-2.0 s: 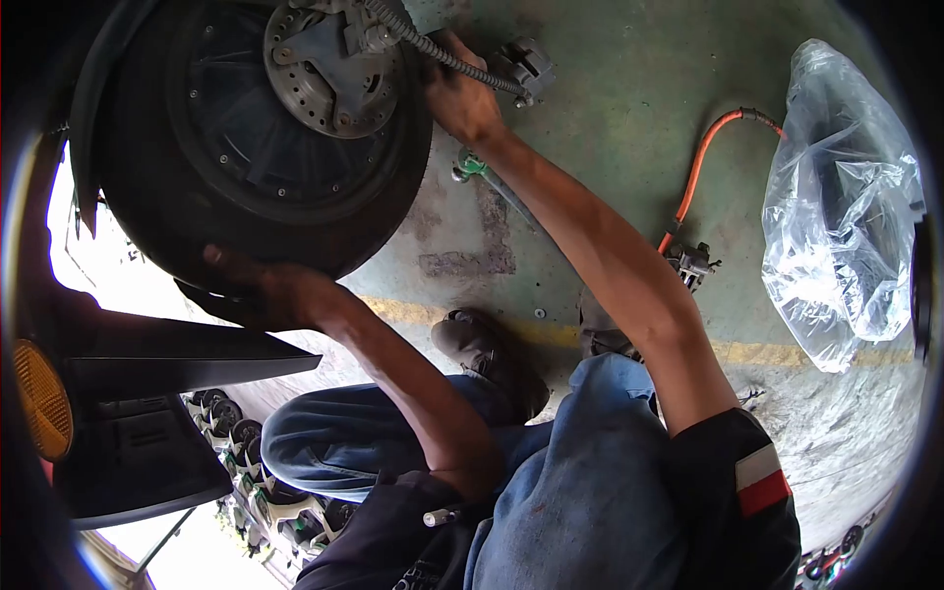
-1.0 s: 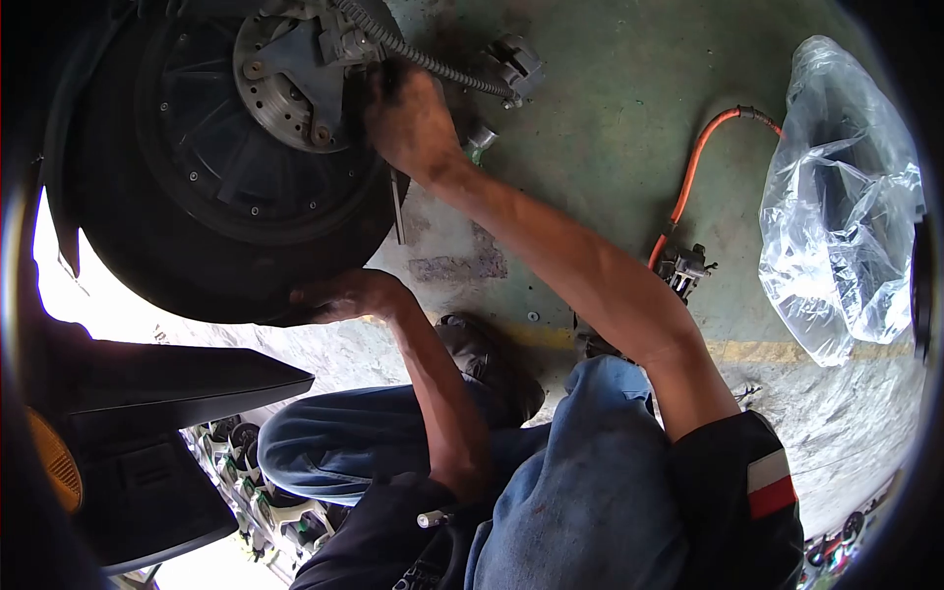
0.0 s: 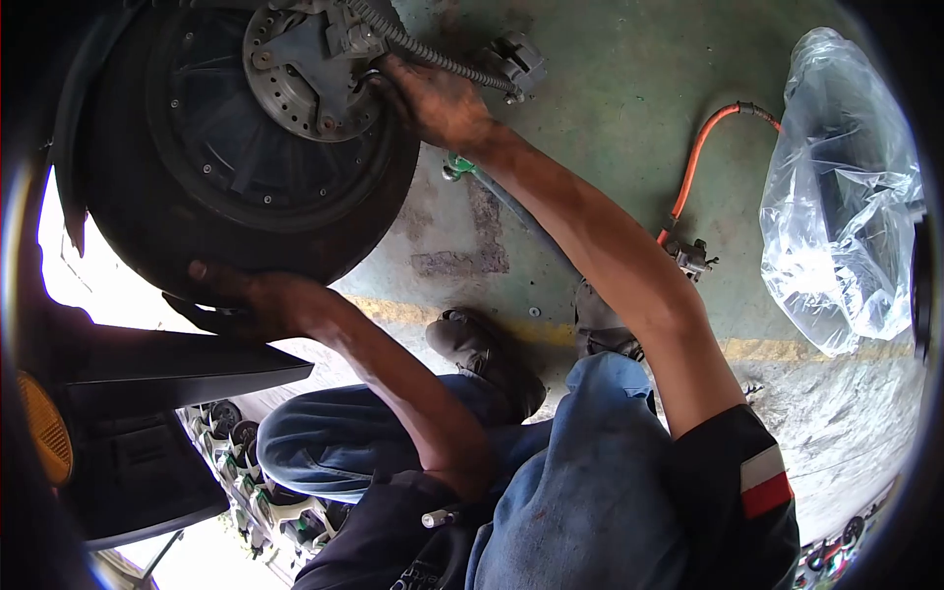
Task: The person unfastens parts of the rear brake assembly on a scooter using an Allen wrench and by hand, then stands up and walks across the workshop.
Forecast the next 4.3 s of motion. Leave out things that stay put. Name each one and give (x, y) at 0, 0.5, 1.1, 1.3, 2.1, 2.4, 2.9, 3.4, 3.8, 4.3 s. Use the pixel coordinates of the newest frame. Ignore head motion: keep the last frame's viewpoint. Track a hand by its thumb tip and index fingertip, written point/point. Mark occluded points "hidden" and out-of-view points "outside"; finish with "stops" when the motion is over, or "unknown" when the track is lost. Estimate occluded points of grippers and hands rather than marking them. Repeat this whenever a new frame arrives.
silver Allen wrench: (372, 75) (372, 70) (417, 174) (417, 175) (389, 163) (393, 163) (383, 78) (382, 78) (382, 75) hidden
black scooter wheel with brake disc: (254, 133) (252, 136) (249, 138) (248, 139) (248, 143) (248, 144) (242, 150) (243, 163) (252, 153) hidden
left hand: (188, 272)/(180, 284) (234, 280)/(216, 295) (241, 278)/(228, 294) (244, 284)/(227, 294) (343, 263)/(314, 288) (355, 252)/(329, 271) (351, 261)/(323, 266) (288, 292)/(283, 285) (190, 263)/(175, 273) unknown
right hand: (381, 94)/(383, 74) (388, 84)/(378, 65) (392, 66)/(392, 67) (383, 71)/(386, 68) (375, 70)/(380, 68) (380, 94)/(380, 82) (376, 97)/(392, 79) (379, 111)/(390, 82) (400, 70)/(387, 46) unknown

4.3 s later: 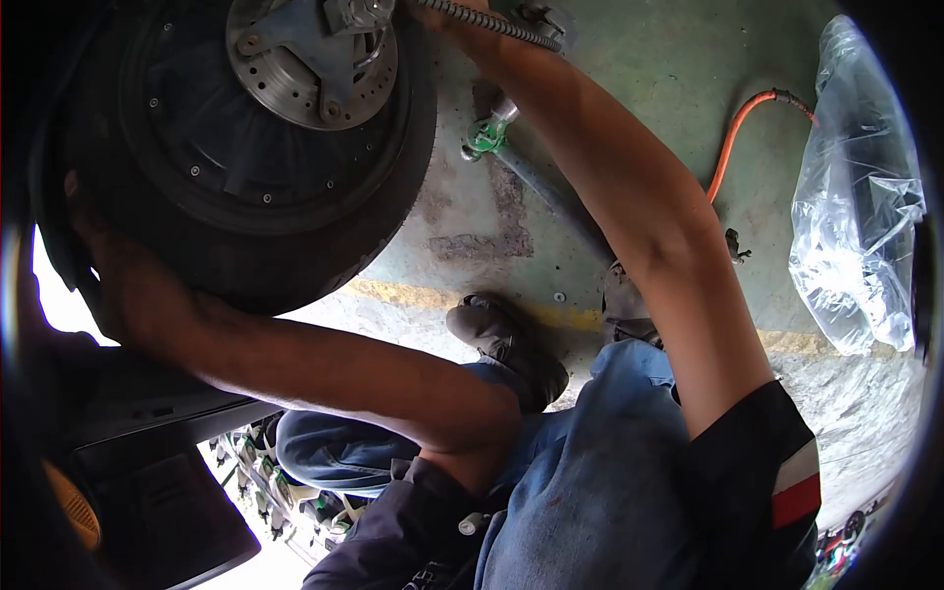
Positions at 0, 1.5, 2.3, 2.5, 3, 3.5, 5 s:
silver Allen wrench: hidden (387, 35) (386, 39) (378, 50) (405, 50) (448, 53) (454, 20)

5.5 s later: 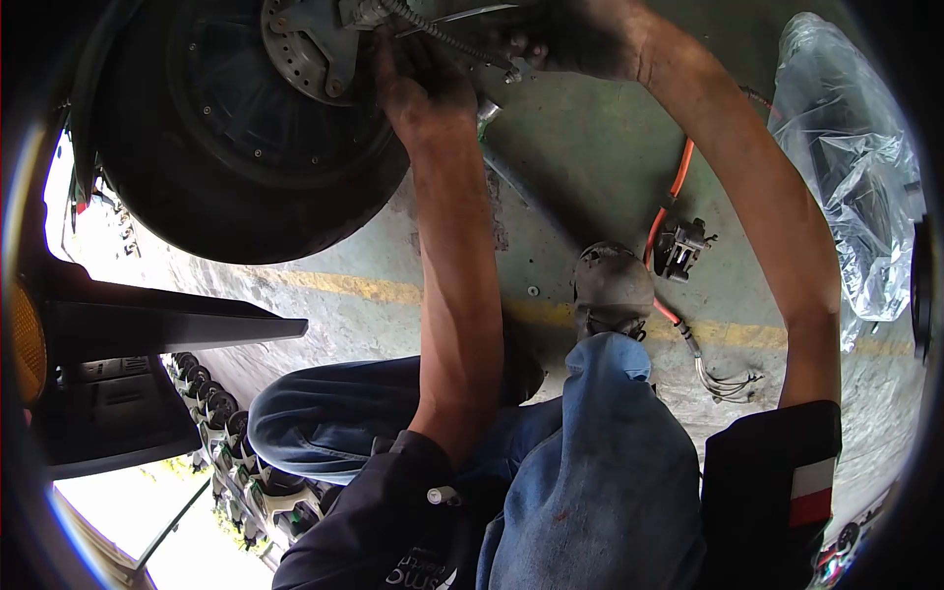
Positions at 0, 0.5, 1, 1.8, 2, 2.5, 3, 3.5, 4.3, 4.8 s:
silver Allen wrench: (460, 15) (443, 19) (447, 20) (440, 26) (433, 17) (446, 20) (440, 23) (436, 23) (445, 19) (426, 20)
left hand: (380, 39)/(387, 26) (371, 34)/(377, 18) (370, 43)/(375, 30) (368, 43)/(372, 34) (365, 44)/(373, 34) (365, 46)/(372, 36) (367, 48)/(373, 41) (368, 45)/(370, 41) (383, 40)/(383, 36) (376, 41)/(375, 38)
right hand: outside/(481, 16) (513, 8)/(494, 3) (527, 31)/(497, 25) (520, 35)/(483, 7) (513, 31)/(467, 14) outside (518, 23)/(500, 9) outside outside outside

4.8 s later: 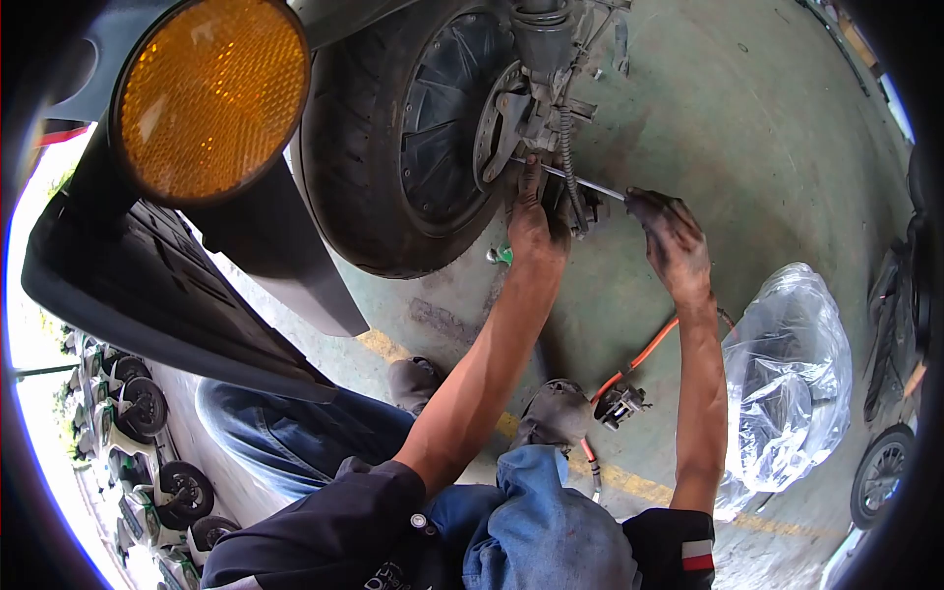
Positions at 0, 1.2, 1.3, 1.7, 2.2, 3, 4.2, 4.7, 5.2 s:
silver Allen wrench: (578, 180) (587, 186) (585, 184) (584, 188) (576, 184) (574, 179) (557, 180) (569, 182) (556, 189)
left hand: (536, 164)/(528, 154) (544, 167)/(532, 154) (542, 167)/(533, 156) (540, 168)/(530, 154) (547, 168)/(540, 154) (537, 169)/(532, 154) (538, 176)/(534, 158) (558, 168)/(567, 157) (549, 168)/(559, 159)
right hand: (639, 213)/(638, 187) (641, 214)/(637, 189) (641, 218)/(633, 197) (631, 233)/(622, 213) (637, 219)/(639, 206) (633, 202)/(630, 182) (610, 214)/(614, 202) (618, 205)/(617, 198) (605, 208)/(608, 195)

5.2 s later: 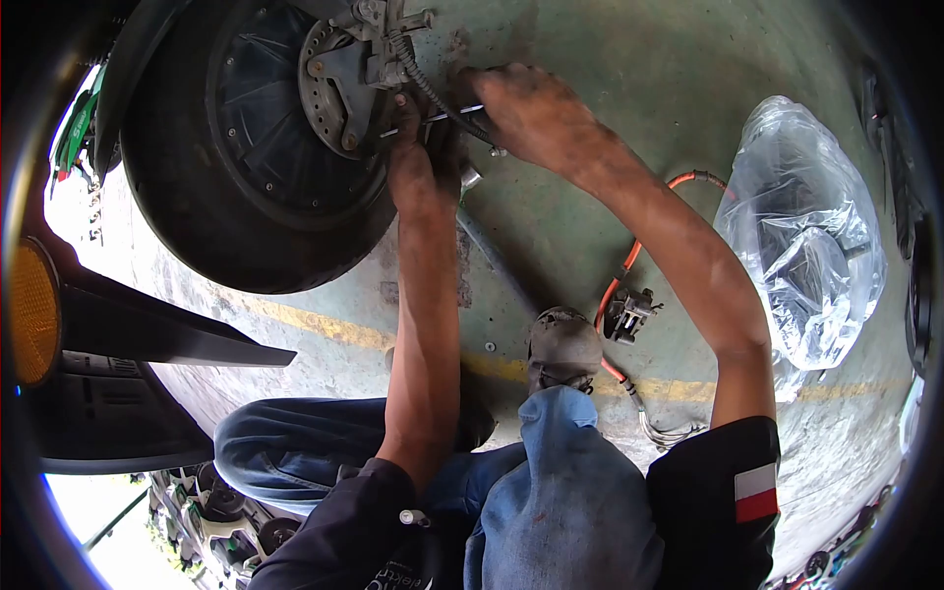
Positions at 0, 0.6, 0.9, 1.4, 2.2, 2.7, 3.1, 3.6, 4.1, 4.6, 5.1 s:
silver Allen wrench: (445, 115) (573, 101) (597, 129) stops
black scooter wheel with brake disc: (263, 136) (263, 136) (268, 131) (261, 130) (262, 118) (267, 114) (266, 122) (276, 127) (267, 121) (258, 133) (274, 132)
brake caliper with ribbed hose: (498, 125) (498, 125) (498, 125) (498, 125) (582, 27) (622, 47) stops
green-headed ratchet with long pipe handle: (491, 257) (491, 257) (491, 257) (491, 257) (491, 257) (491, 257) (474, 229) (500, 189) (538, 153) stops
left hand: (404, 101)/(420, 85) (438, 257)/(425, 224) (373, 279)/(343, 266) (300, 282)/(278, 285) (274, 304)/(243, 284) (266, 268)/(232, 277) (278, 252)/(233, 269) (384, 224)/(342, 235) (295, 270)/(250, 286) (320, 257)/(275, 269) (359, 247)/(316, 260)
right hand: (493, 110)/(490, 94) (569, 99)/(572, 82) (455, 76)/(454, 66) (429, 12)/(430, 19) (563, 17)/(556, 8) (467, 163)/(469, 117) (485, 258)/(482, 213) (501, 211)/(512, 177) (423, 132)/(410, 135) (390, 112)/(372, 107) (466, 147)/(462, 142)

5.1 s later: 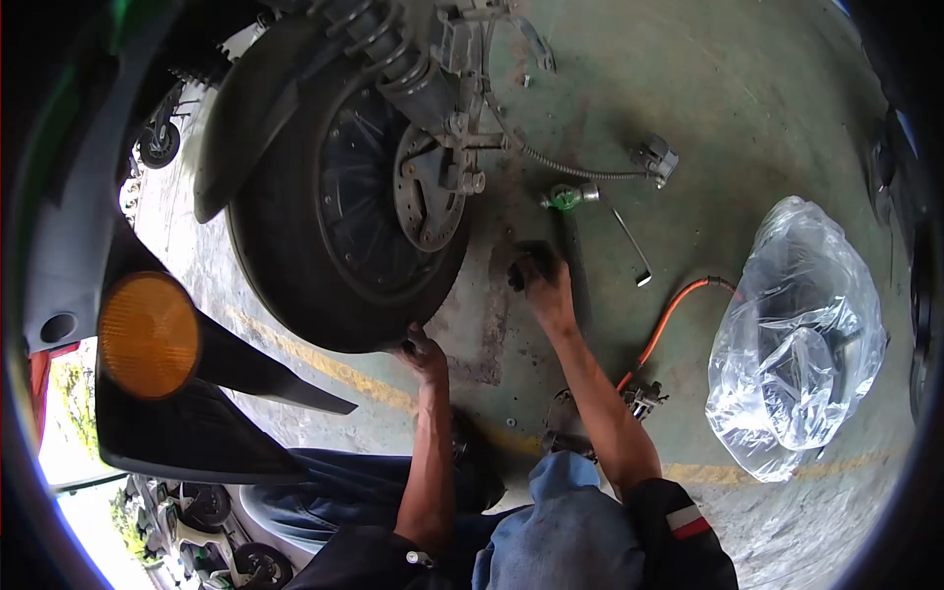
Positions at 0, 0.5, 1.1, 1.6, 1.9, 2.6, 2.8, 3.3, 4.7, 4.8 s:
black scooter wheel with brake disc: (351, 204) (401, 244) (401, 244) (401, 244) (401, 244) (401, 244) (401, 244) (401, 244) (401, 244) hidden
left hand: (413, 321)/(371, 324) (372, 352)/(371, 351) (278, 306)/(290, 292) (405, 460)/(428, 446) outside outside outside (102, 464)/(101, 441) (108, 110)/(115, 96) (111, 108)/(118, 96)

